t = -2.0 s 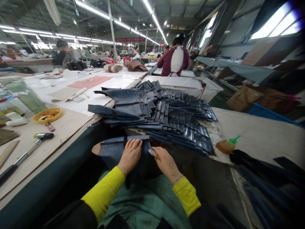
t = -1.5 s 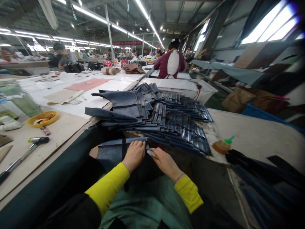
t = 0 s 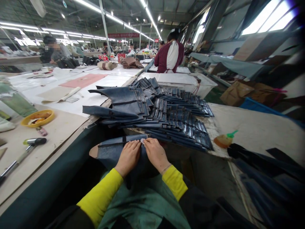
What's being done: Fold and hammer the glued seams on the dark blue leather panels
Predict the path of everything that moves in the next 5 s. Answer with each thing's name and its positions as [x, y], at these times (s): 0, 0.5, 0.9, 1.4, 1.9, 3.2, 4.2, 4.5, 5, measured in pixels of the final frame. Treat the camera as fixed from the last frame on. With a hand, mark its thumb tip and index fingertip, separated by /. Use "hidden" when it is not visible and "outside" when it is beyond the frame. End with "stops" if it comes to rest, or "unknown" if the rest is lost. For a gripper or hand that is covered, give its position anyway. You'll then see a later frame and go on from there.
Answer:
small wooden folding tool with pale tip: [143, 141] [130, 144] [129, 146] [129, 145] [126, 145] [128, 144] [122, 144] [117, 146] hidden
left hand: [139, 150]/[143, 143] [126, 151]/[129, 143] [120, 154]/[122, 144] [121, 149]/[122, 147] [122, 151]/[126, 147] [123, 151]/[126, 142] [115, 153]/[117, 145] [114, 153]/[115, 145] [103, 154]/[105, 147]
right hand: [145, 144]/[142, 142] [132, 147]/[129, 143] [131, 149]/[128, 144] [131, 146]/[127, 145] [128, 145]/[126, 144] [128, 146]/[127, 144] [124, 147]/[121, 143] [118, 149]/[116, 147] [106, 149]/[105, 149]

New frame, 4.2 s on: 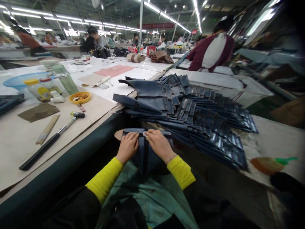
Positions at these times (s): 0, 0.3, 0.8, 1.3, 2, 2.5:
small wooden folding tool with pale tip: [145, 134] [140, 135] hidden hidden [156, 136] [164, 141]
left hand: [138, 140]/[140, 134] [136, 140]/[138, 134] [126, 139]/[128, 133] [124, 138]/[125, 131] [125, 139]/[127, 132] [87, 135]/[87, 128]
right hand: [147, 138]/[144, 134] [141, 138]/[138, 136] [130, 135]/[128, 135] [127, 135]/[126, 134] [157, 138]/[155, 135] [165, 143]/[163, 139]

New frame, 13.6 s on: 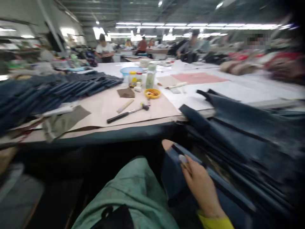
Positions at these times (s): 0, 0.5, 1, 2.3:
small wooden folding tool with pale tip: [185, 163] [249, 217] outside outside
folded dark blue leather panel: [212, 137] [212, 137] [212, 137] [200, 127]
right hand: [184, 166]/[183, 157] [257, 228]/[246, 209] outside outside

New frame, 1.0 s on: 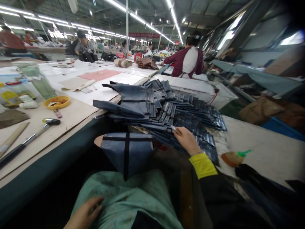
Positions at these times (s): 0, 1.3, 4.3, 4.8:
small wooden folding tool with pale tip: [175, 130] [169, 179] [215, 179] [149, 163]
left hand: [101, 203]/[105, 197] [131, 107]/[128, 110] unknown
right hand: [174, 133]/[173, 133] [175, 182]/[166, 175] [213, 181]/[210, 175] [153, 164]/[148, 151]

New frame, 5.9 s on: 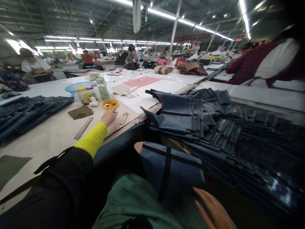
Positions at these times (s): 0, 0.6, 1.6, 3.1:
hammer with black grip: [103, 133] [98, 132] [153, 155] [189, 167]
left hand: [116, 113]/[115, 111] [97, 135]/[98, 137] [145, 163]/[145, 160] [176, 169]/[177, 167]
right hand: [198, 206]/[194, 190] [182, 173]/[181, 163] [184, 181]/[181, 168] [187, 183]/[181, 169]

